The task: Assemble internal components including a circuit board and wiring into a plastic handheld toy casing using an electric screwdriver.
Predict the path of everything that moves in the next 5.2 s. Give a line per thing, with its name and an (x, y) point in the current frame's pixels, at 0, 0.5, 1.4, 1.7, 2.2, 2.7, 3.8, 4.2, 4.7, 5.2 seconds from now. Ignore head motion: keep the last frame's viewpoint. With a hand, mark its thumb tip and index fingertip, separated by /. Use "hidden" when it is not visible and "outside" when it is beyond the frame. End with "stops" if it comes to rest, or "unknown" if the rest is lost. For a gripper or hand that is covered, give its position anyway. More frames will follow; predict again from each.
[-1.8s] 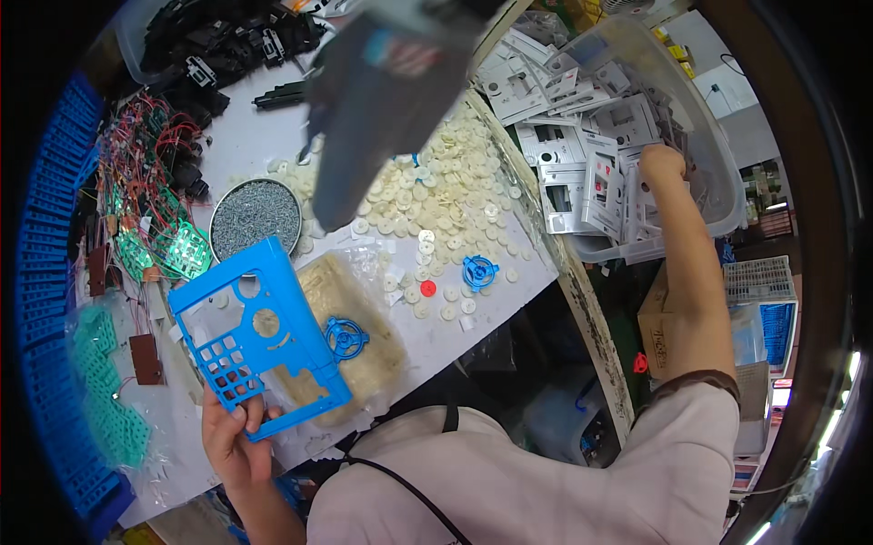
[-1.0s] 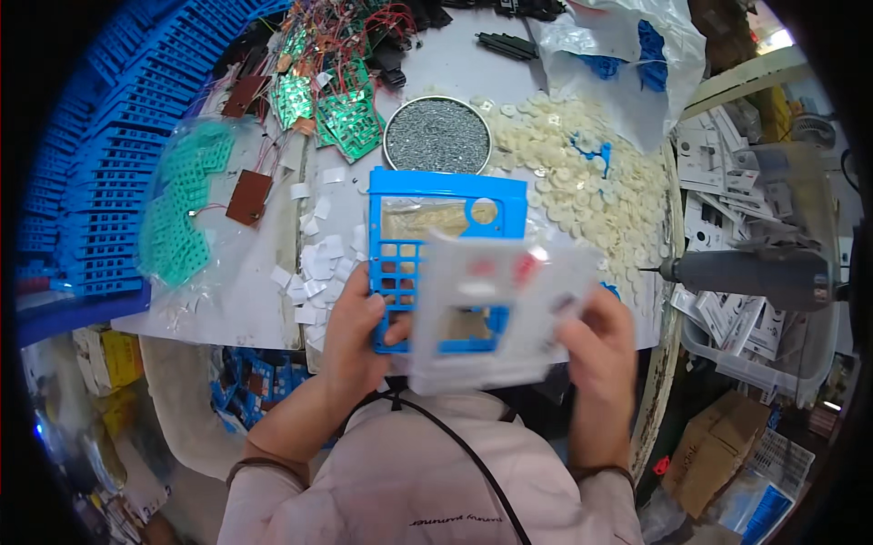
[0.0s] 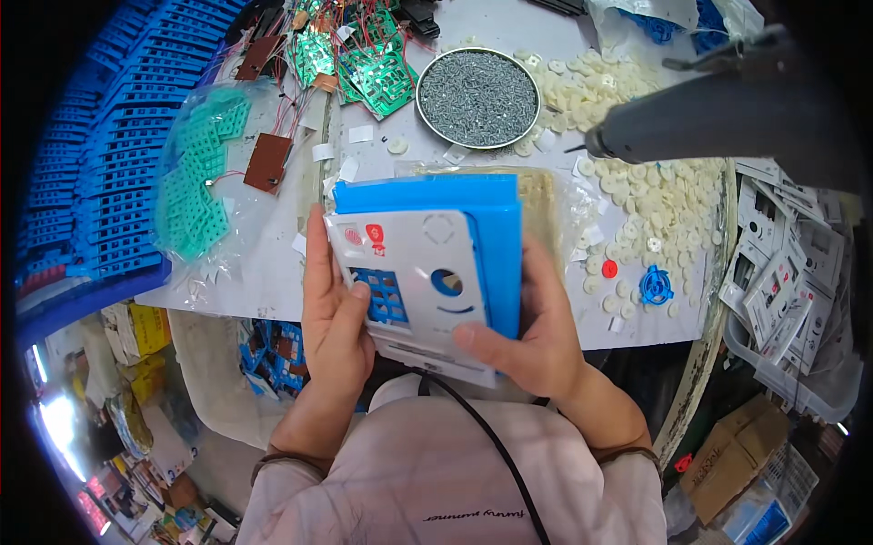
blue plastic toy casing: (434, 266) (429, 253) (412, 266) (390, 250) (379, 245) (370, 249) (441, 262) (505, 237) (530, 322) (537, 243)
white printed faceplate: (413, 293) (403, 292) (402, 286) (383, 275) (365, 267) (333, 282) (431, 302) (495, 260) (514, 251) (534, 241)
left hand: (369, 283)/(318, 209) (362, 291)/(306, 220) (340, 309)/(294, 234) (319, 296)/(280, 229) (296, 291)/(261, 222) (284, 289)/(243, 229) (346, 275)/(356, 241) (402, 294)/(407, 309) (361, 243)/(409, 284) (455, 319)/(460, 335)
right hand: (456, 337)/(477, 222) (454, 333)/(463, 228) (462, 303)/(449, 226) (451, 341)/(435, 256) (452, 377)/(431, 259) (425, 390)/(416, 280) (495, 312)/(487, 259) (560, 282)/(543, 240) (563, 325)/(566, 306) (581, 291)/(581, 246)

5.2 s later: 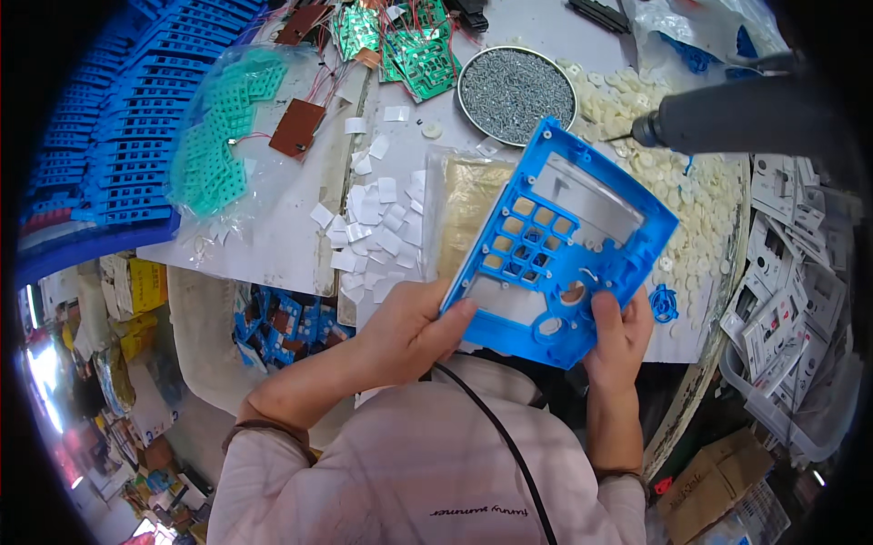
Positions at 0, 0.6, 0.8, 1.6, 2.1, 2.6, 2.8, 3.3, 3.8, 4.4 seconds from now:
blue plastic toy casing: (559, 245) (535, 268) (521, 256) (506, 243) (506, 241) (505, 239) (506, 239) (507, 234) stops
white printed faceplate: (557, 243) (532, 265) (520, 253) (505, 240) (507, 232) (507, 227) (507, 227) (506, 226) (506, 223) (501, 218)
small white plastic disc: hidden hidden hidden hidden hidden (612, 179) (621, 182) (527, 306) (530, 264) (526, 260)
left hand: (472, 308)/(472, 326) (480, 295)/(456, 307) (467, 282)/(441, 294) (448, 267)/(428, 265) (480, 287)/(504, 257) (482, 288)/(510, 258) (491, 284)/(515, 251) (509, 328)/(502, 321) (499, 287)/(524, 267) (500, 284)/(524, 265)
right hand: (596, 298)/(600, 255) (578, 287)/(583, 245) (557, 268)/(592, 210) (542, 259)/(558, 189) (551, 297)/(561, 254) (613, 196)/(615, 180) (626, 184)/(625, 168) (534, 311)/(543, 302) (540, 265)/(560, 272) (550, 307)/(571, 317)

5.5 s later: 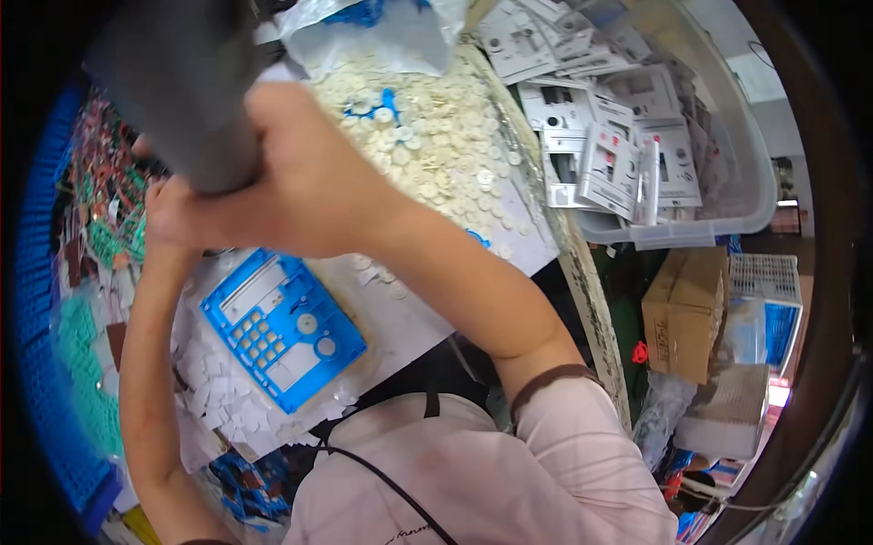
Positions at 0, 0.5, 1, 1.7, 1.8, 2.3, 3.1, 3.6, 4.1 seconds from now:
blue plastic toy casing: (282, 327) (282, 327) (282, 327) (286, 315) (287, 315) (289, 311) (273, 331) stops
white printed faceplate: (277, 320) (277, 320) (277, 320) (278, 301) (278, 301) (279, 297) (289, 313) stops
gray electric screwdriver: (184, 89) (520, 192) (471, 322) (413, 285) (407, 288) (383, 265) (536, 72) (543, 72) (411, 174)
small white plastic disc: (307, 324) (307, 324) (307, 324) (323, 316) (324, 315) (328, 313) (330, 310) (330, 310) hidden
green rubber keypad: hidden hidden hidden hidden hidden hidden hidden (86, 336) (179, 376)
left hand: (211, 197)/(208, 179) (319, 349)/(304, 347) (332, 362)/(320, 353) (333, 368)/(314, 347) (332, 367)/(314, 349) (329, 359)/(318, 340) (132, 348)/(115, 351) (87, 324)/(83, 326) (174, 395)/(181, 381)
right hand: (179, 252)/(181, 169) (303, 366)/(270, 222) (359, 440)/(287, 332) (292, 366)/(268, 278) (288, 367)/(271, 291) (283, 352)/(240, 266) (433, 104)/(458, 41) (449, 110)/(471, 52) (252, 323)/(241, 316)

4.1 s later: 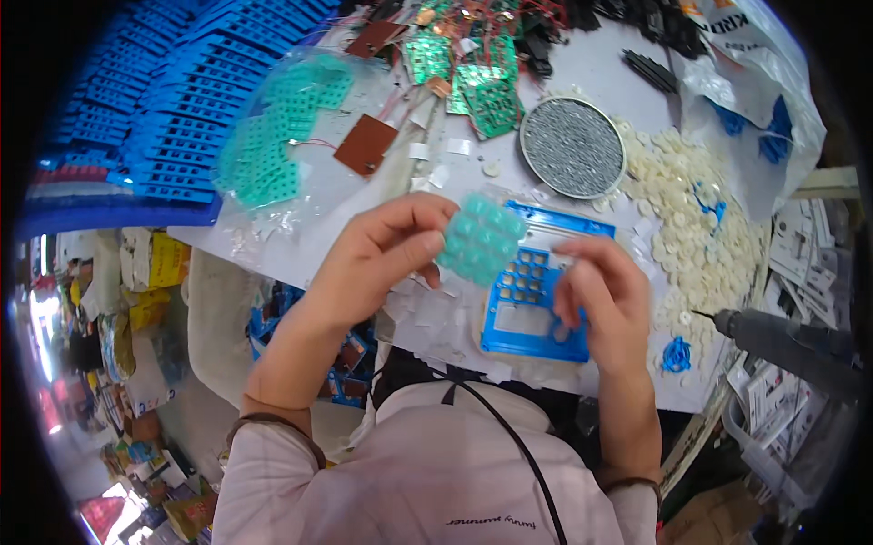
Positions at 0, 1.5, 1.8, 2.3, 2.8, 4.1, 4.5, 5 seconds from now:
green rubber keypad: (482, 240) (521, 279) stops
brown circuit board with wires: (366, 144) (366, 144) (366, 144) (366, 144) (366, 138) (426, 178) (440, 254) (421, 226)
left hand: (433, 240)/(449, 237) (482, 311)/(498, 298) (481, 313)/(498, 297) (409, 204)/(409, 187) (371, 145)/(347, 121) (450, 266)/(407, 162) (421, 252)/(450, 216) (405, 227)/(420, 199)
right hand: (570, 271)/(555, 253) (526, 272)/(524, 253) (532, 284)/(530, 238) (493, 357)/(508, 272) (510, 353)/(528, 274) (456, 325)/(442, 227) (507, 337)/(505, 277) (610, 276)/(599, 271)

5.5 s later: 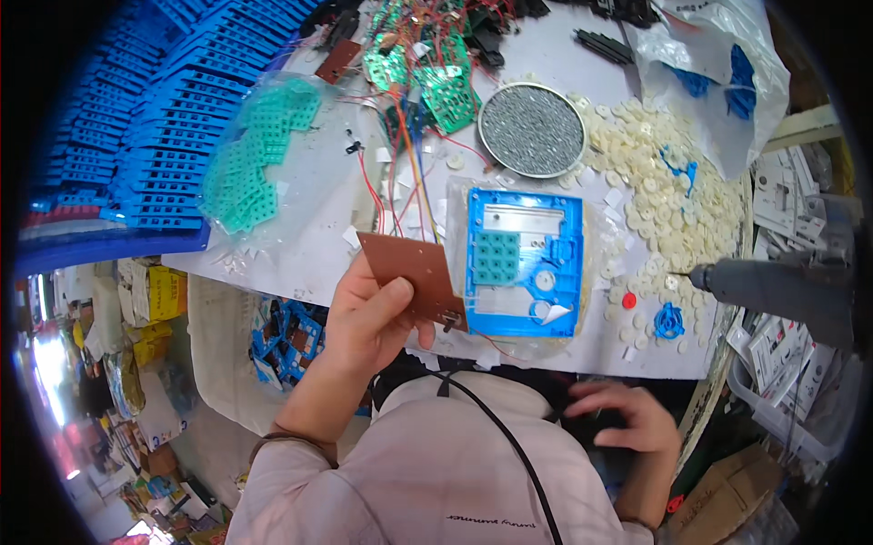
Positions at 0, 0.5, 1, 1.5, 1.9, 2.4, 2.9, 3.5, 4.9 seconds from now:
gray electric screwdriver: (780, 289) (780, 289) (780, 289) (780, 289) (780, 289) (780, 289) (780, 289) (798, 311) (740, 314)
brown circuit board with wires: (413, 279) (475, 322) (508, 368) (508, 263) (506, 257) stops
left hand: (398, 277)/(416, 251) (456, 319)/(483, 289) (489, 371)/(507, 348) (476, 370)/(463, 286) (458, 392)/(478, 330) (483, 346)/(492, 286) (483, 279)/(491, 251) (529, 115)/(515, 112) (523, 113)/(517, 113)
right hand: (591, 432)/(587, 402) (528, 344)/(523, 337) (534, 375)/(521, 340) (522, 246)/(518, 234) (512, 233)/(509, 220) (535, 245)/(556, 180) (495, 335)/(509, 265) (807, 328)/(816, 263) (671, 304)/(671, 236)

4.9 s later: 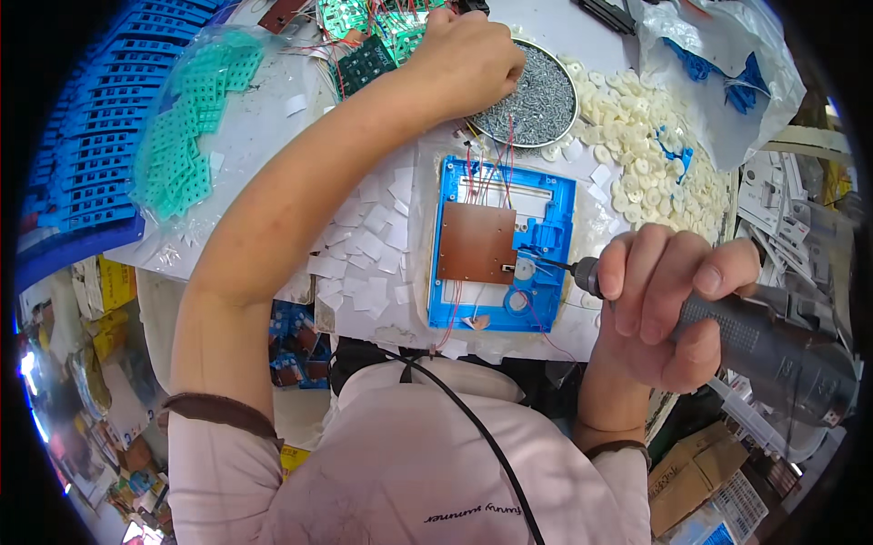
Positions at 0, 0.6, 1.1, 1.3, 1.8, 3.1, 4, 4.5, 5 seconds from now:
gray electric screwdriver: (737, 334) (675, 284) (716, 348) (682, 360) (655, 341) (657, 355) (746, 280) (806, 219) (806, 219)
left hand: (509, 72)/(500, 71) (522, 53)/(497, 59) (479, 259)/(461, 258) (471, 267)/(456, 264) (453, 251)/(435, 257) (472, 296)/(470, 261) (463, 328)/(468, 323) (468, 298)/(465, 289) (464, 296)/(462, 310)
right hand: (703, 364)/(709, 273) (537, 247)/(574, 217) (647, 374)/(661, 269) (596, 404)/(619, 290) (507, 338)/(547, 248) (524, 369)/(547, 294) (691, 354)/(794, 206) (488, 309)/(494, 302) (484, 319)/(478, 301)

